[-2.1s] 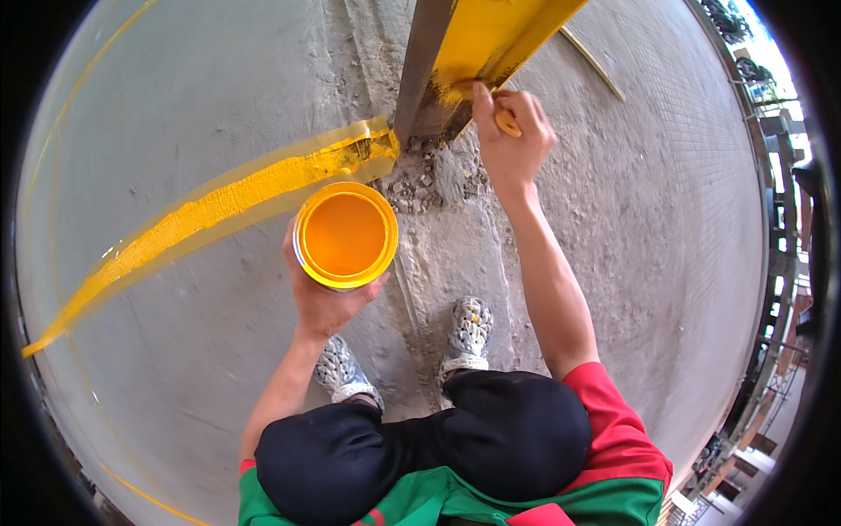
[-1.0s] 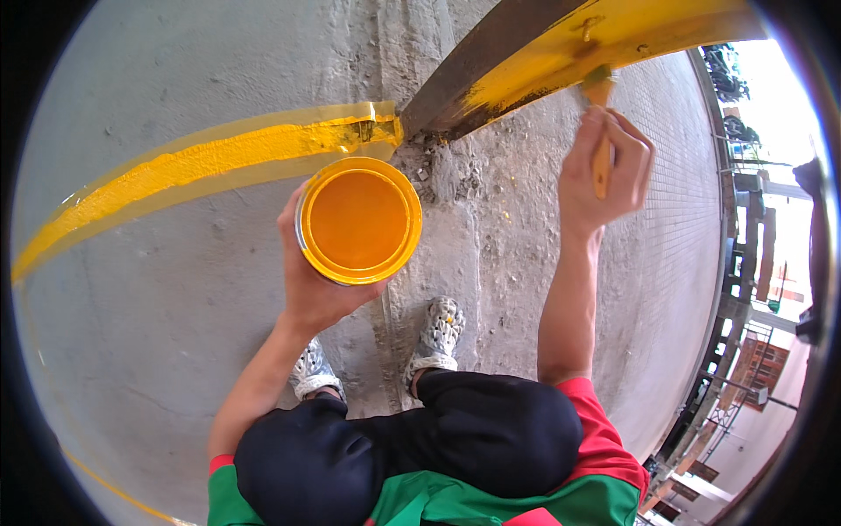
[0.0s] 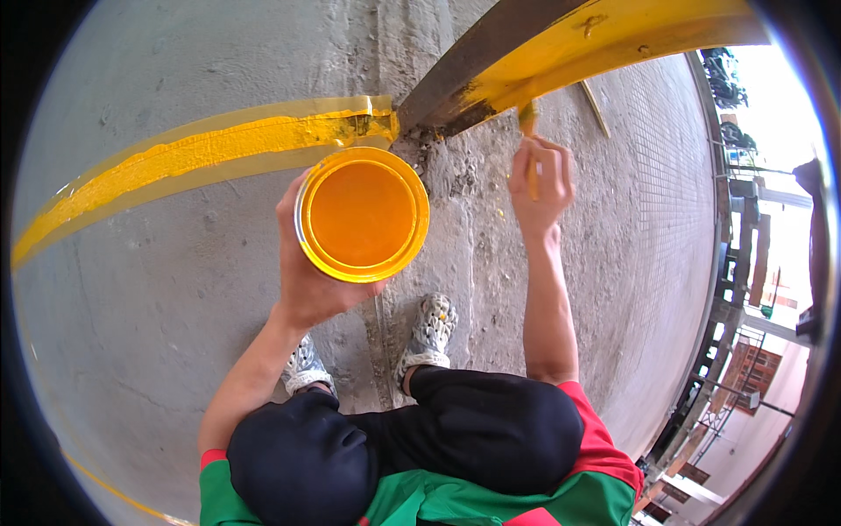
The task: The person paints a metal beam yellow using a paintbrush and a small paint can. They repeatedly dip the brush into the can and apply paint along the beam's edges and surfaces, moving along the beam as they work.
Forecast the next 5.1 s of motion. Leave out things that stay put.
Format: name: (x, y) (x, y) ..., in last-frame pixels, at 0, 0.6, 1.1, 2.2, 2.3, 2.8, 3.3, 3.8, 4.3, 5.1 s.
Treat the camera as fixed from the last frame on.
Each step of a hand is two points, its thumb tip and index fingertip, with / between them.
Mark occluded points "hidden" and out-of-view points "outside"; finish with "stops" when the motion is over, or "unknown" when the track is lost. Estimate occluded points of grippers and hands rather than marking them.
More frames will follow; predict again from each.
small can of yellow paint: (361, 214) (358, 218) (356, 215) (305, 202) (286, 189) (245, 118) (280, 98) (277, 101) (293, 118) (297, 113)
wooden-handled paintbrush: (530, 139) (540, 138) (583, 133) (468, 149) (451, 138) (512, 117) (463, 129) (461, 129) (523, 109) (524, 106)
left hand: (396, 274)/(322, 174) (390, 276)/(322, 179) (385, 270)/(322, 179) (330, 258)/(291, 176) (311, 255)/(274, 162) (259, 219)/(234, 106) (284, 195)/(264, 76) (288, 193)/(255, 72) (319, 203)/(264, 78) (325, 188)/(277, 76)
right hand: (524, 138)/(529, 146) (529, 141)/(537, 146) (569, 139)/(577, 148) (468, 140)/(474, 146) (462, 131)/(458, 139) (507, 119)/(515, 122) (459, 130)/(466, 130) (458, 132)/(462, 128) (519, 116)/(520, 111) (521, 104)/(524, 104)

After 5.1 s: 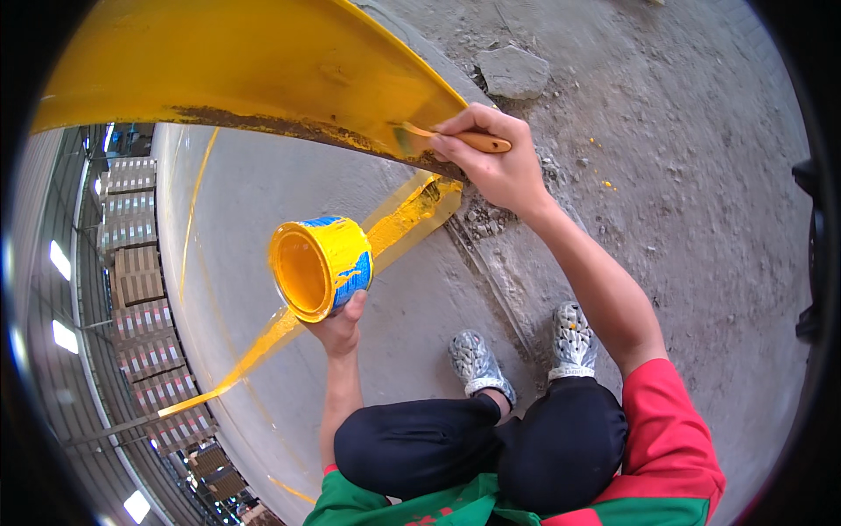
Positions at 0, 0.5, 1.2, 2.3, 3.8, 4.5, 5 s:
small can of yellow paint: (319, 268) (343, 260) (430, 235) (450, 200) (386, 260) (314, 269) (309, 271)
wooden-handled paintbrush: (442, 137) (399, 111) (461, 218) (501, 157) (387, 110) (359, 107) (324, 88)
left hand: (359, 294)/(300, 258) (386, 290)/(325, 242) (472, 271)/(382, 218) (489, 235)/(405, 186) (423, 288)/(367, 247) (349, 279)/(297, 262) (346, 278)/(292, 264)
right hand: (435, 140)/(441, 134) (403, 120)/(408, 113) (461, 214)/(477, 194) (552, 101)/(542, 144) (388, 113)/(398, 100) (347, 104)/(359, 101) (317, 84)/(337, 86)

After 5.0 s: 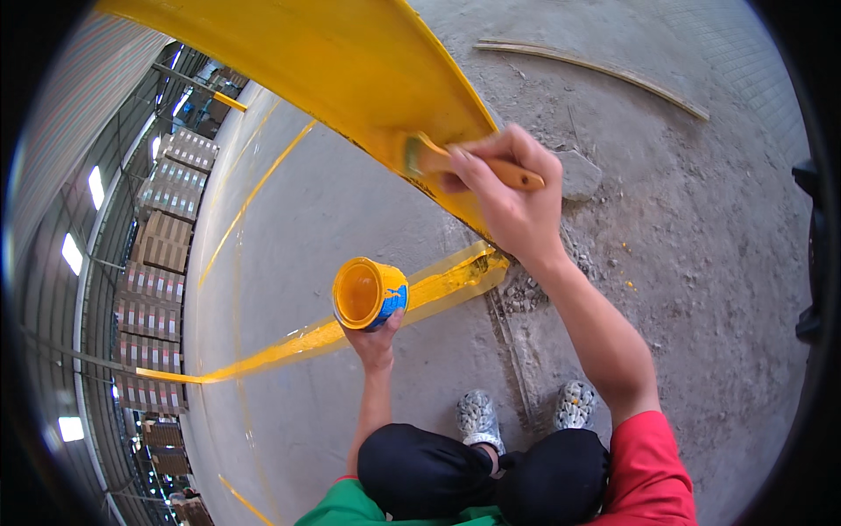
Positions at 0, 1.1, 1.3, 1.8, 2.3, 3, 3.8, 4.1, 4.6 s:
small can of yellow paint: (369, 295) (376, 291) (378, 292) (379, 292) (378, 294) (385, 301) (399, 304) stops
wooden-handled paintbrush: (460, 163) (436, 162) (334, 78) (488, 225) (482, 231) (540, 260) (549, 249) (538, 235) (544, 251)
left hand: (400, 310)/(355, 284) (406, 311)/(358, 286) (410, 313)/(361, 286) (411, 313)/(364, 283) (409, 313)/(365, 283) (415, 322)/(375, 288) (428, 329)/(392, 295) stops
right hand: (457, 159)/(468, 165) (435, 158)/(452, 171) (318, 80)/(327, 68) (481, 220)/(493, 224) (479, 228)/(488, 229) (543, 252)/(545, 260) (549, 246)/(552, 251) (539, 233)/(542, 236) (541, 255)/(544, 253)

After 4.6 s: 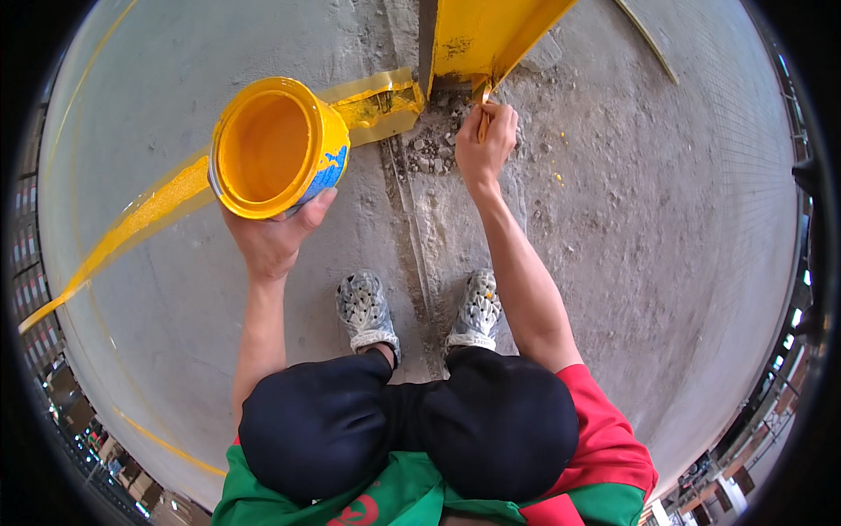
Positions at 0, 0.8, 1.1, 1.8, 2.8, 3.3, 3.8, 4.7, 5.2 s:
small can of yellow paint: (279, 149) (281, 148) (287, 147) (292, 145) (386, 164) (452, 208) (458, 170) (463, 161) (459, 157)
wooden-handled paintbrush: (485, 108) (473, 106) (491, 76) (479, 79) (563, 148) (472, 228) (533, 184) (549, 170) (555, 151)
left hand: (327, 195)/(263, 134) (331, 197)/(268, 135) (337, 197)/(271, 131) (341, 196)/(278, 129) (415, 211)/(337, 132) (463, 246)/(422, 164) (466, 213)/(423, 127) (465, 206)/(429, 118) (463, 204)/(424, 121)
right hand: (478, 110)/(485, 111) (476, 105)/(479, 112) (508, 84)/(512, 91) (486, 88)/(490, 93) (613, 174)/(617, 173) (471, 237)/(465, 215) (573, 191)/(561, 177) (602, 166)/(585, 172) (608, 153)/(581, 154)

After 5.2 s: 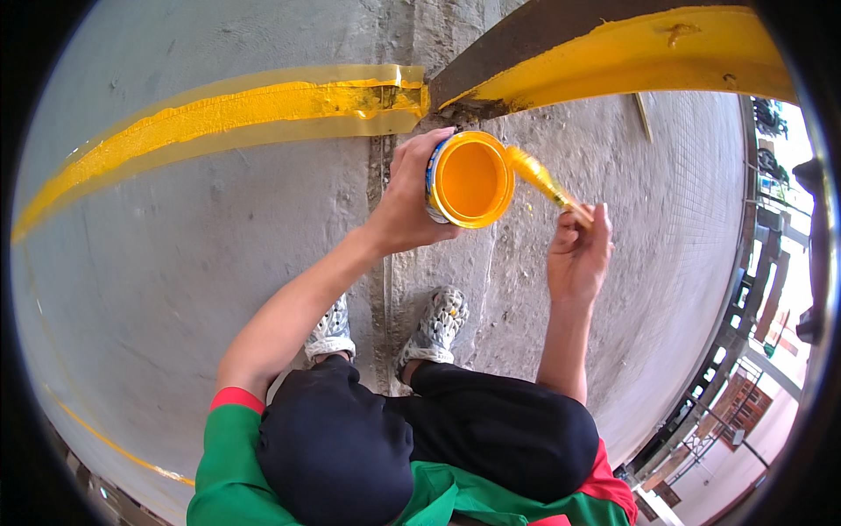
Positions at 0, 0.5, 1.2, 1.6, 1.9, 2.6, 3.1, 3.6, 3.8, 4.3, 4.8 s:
small can of yellow paint: (469, 179) (399, 208) (387, 206) (392, 203) (394, 204) (388, 203) (353, 199) (306, 199) (309, 194) (321, 189) (329, 186)
wooden-handled paintbrush: (559, 195) (502, 132) (514, 124) (514, 142) (538, 146) (499, 138) (504, 152) (465, 130) (483, 141) (472, 125) (465, 121)
left hand: (456, 224)/(449, 135) (409, 251)/(366, 170) (402, 251)/(354, 171) (407, 249)/(358, 167) (408, 250)/(360, 168) (403, 246)/(353, 167) (378, 246)/(318, 166) (333, 254)/(272, 166) (338, 248)/(286, 155) (343, 243)/(310, 153) (348, 239)/(323, 150)
right hand: (606, 208)/(582, 203) (495, 135)/(503, 134) (503, 144)/(506, 141) (505, 153)/(509, 153) (528, 152)/(532, 150) (495, 146)/(499, 144) (504, 157)/(509, 157) (466, 143)/(473, 140) (478, 141)/(477, 141) (476, 132)/(470, 131) (472, 128)/(466, 127)

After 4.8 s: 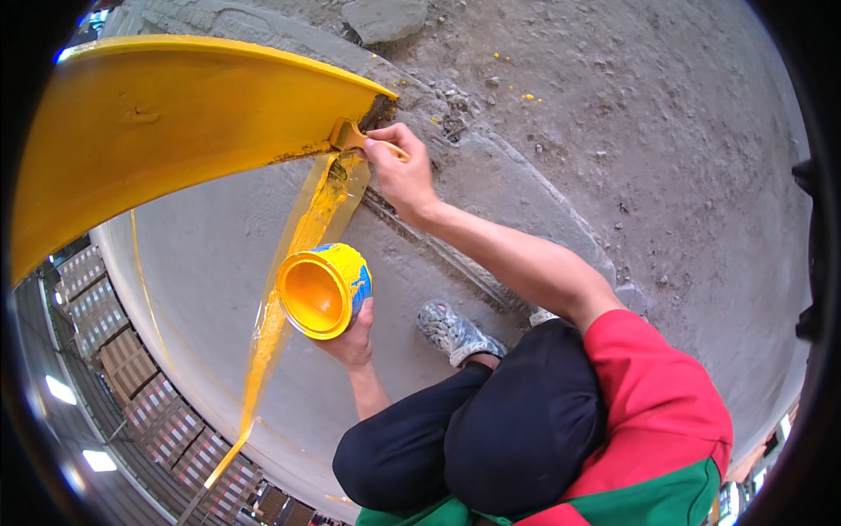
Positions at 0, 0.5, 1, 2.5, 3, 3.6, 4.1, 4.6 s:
small can of yellow paint: (323, 291) (323, 293) (326, 289) (328, 288) (364, 252) (388, 226) (383, 225) (370, 235)
wooden-handled paintbrush: (365, 142) (366, 126) (373, 142) (372, 150) (372, 253) (400, 209) (413, 235) (404, 126)
left hand: (368, 301)/(302, 280) (369, 303)/(301, 283) (370, 300)/(301, 278) (372, 299)/(306, 276) (411, 264)/(315, 256) (430, 243)/(331, 225) (427, 242)/(326, 226) (414, 245)/(328, 237)
right hand: (373, 140)/(374, 140) (364, 121)/(362, 118) (383, 148)/(380, 139) (385, 152)/(382, 143) (378, 247)/(366, 232) (401, 199)/(393, 191) (458, 249)/(429, 256) (430, 117)/(429, 109)

